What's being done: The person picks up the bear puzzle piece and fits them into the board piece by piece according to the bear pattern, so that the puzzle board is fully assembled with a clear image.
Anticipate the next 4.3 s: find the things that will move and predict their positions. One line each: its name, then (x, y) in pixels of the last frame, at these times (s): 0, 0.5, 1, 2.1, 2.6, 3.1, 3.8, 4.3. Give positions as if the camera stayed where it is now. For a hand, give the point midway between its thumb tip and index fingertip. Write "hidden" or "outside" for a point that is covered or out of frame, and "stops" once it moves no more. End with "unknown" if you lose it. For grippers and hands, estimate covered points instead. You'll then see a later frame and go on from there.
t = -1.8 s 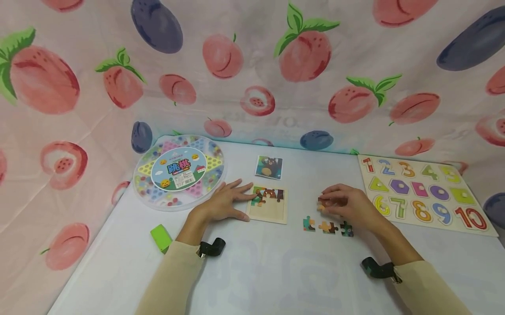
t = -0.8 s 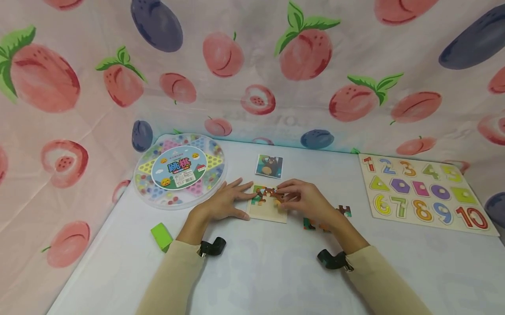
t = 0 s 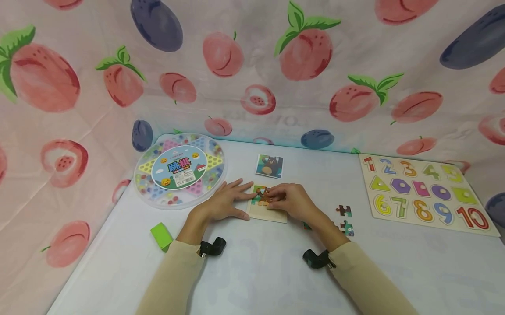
right hand: (268, 201) (268, 202) (267, 202) (273, 199) (308, 194) (336, 207) (342, 210) (343, 210)

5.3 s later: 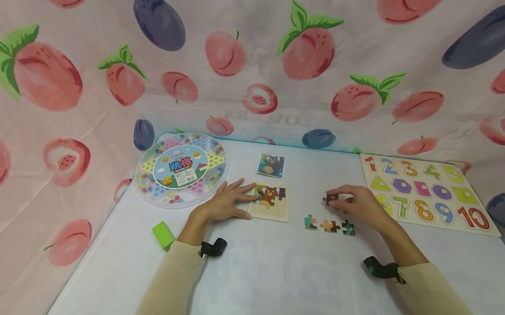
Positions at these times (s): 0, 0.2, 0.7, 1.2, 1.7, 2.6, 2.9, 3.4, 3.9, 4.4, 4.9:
dark brown puzzle piece: (331, 199) (322, 198) (302, 198) (283, 197) (279, 200) stops
right hand: (329, 199) (321, 199) (301, 198) (282, 198) (278, 203) (280, 203) (280, 203) (280, 202) (286, 199) (306, 204) (310, 220)

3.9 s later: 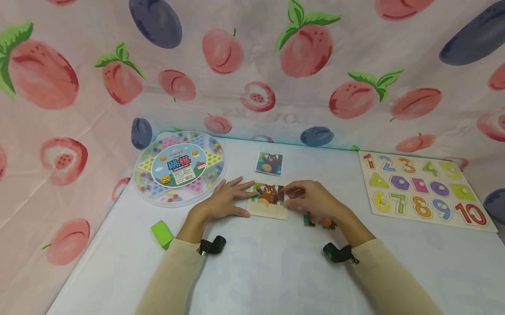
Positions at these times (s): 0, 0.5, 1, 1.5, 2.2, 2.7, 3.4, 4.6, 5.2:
teal and orange corner puzzle piece: (309, 220) (309, 220) (309, 220) (309, 219) (302, 211) (284, 207) (259, 205) (255, 205) (255, 205)
right hand: (285, 197) (304, 201) (309, 218) (308, 221) (302, 212) (285, 210) (261, 207) stops

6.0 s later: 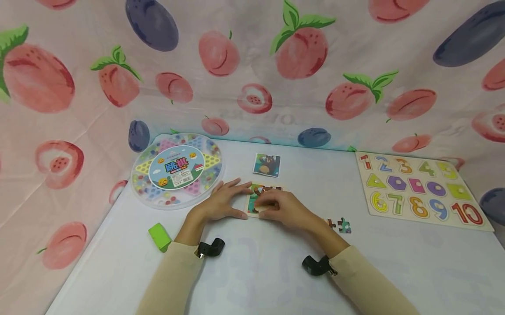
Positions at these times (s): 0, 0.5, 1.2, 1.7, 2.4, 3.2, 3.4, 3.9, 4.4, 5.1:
orange and brown bear-belly puzzle piece: (331, 224) (331, 224) (331, 224) (326, 223) (319, 215) (294, 206) (286, 204) (270, 208) (265, 210) (263, 209)
right hand: (259, 208) (296, 200) (327, 223) (328, 225) (322, 218) (297, 208) (289, 206) (273, 210) (269, 211) (264, 214)

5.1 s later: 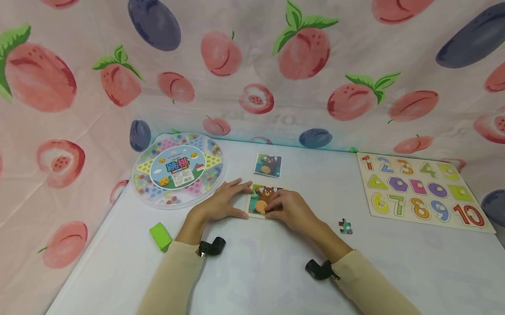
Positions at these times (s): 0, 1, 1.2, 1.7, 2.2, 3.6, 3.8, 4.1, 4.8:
green and dark corner puzzle piece: (346, 227) (346, 227) (346, 227) (346, 227) (346, 227) (345, 227) (345, 227) (344, 224) (317, 215)
right hand: (265, 214) (267, 212) (267, 213) (283, 213) (318, 214) (342, 227) (342, 227) (340, 224) (315, 216)

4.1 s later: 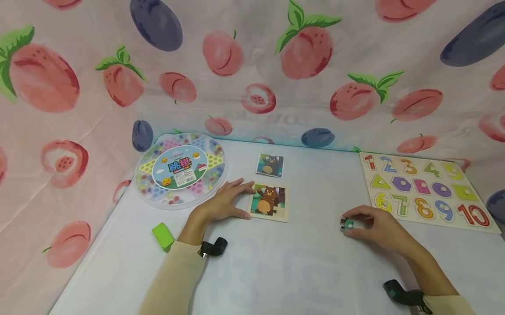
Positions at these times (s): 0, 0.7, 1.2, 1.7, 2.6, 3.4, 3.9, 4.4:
green and dark corner puzzle piece: (347, 224) (320, 214) (302, 213) (281, 211) stops
right hand: (343, 224) (317, 216) (300, 215) (280, 213) stops

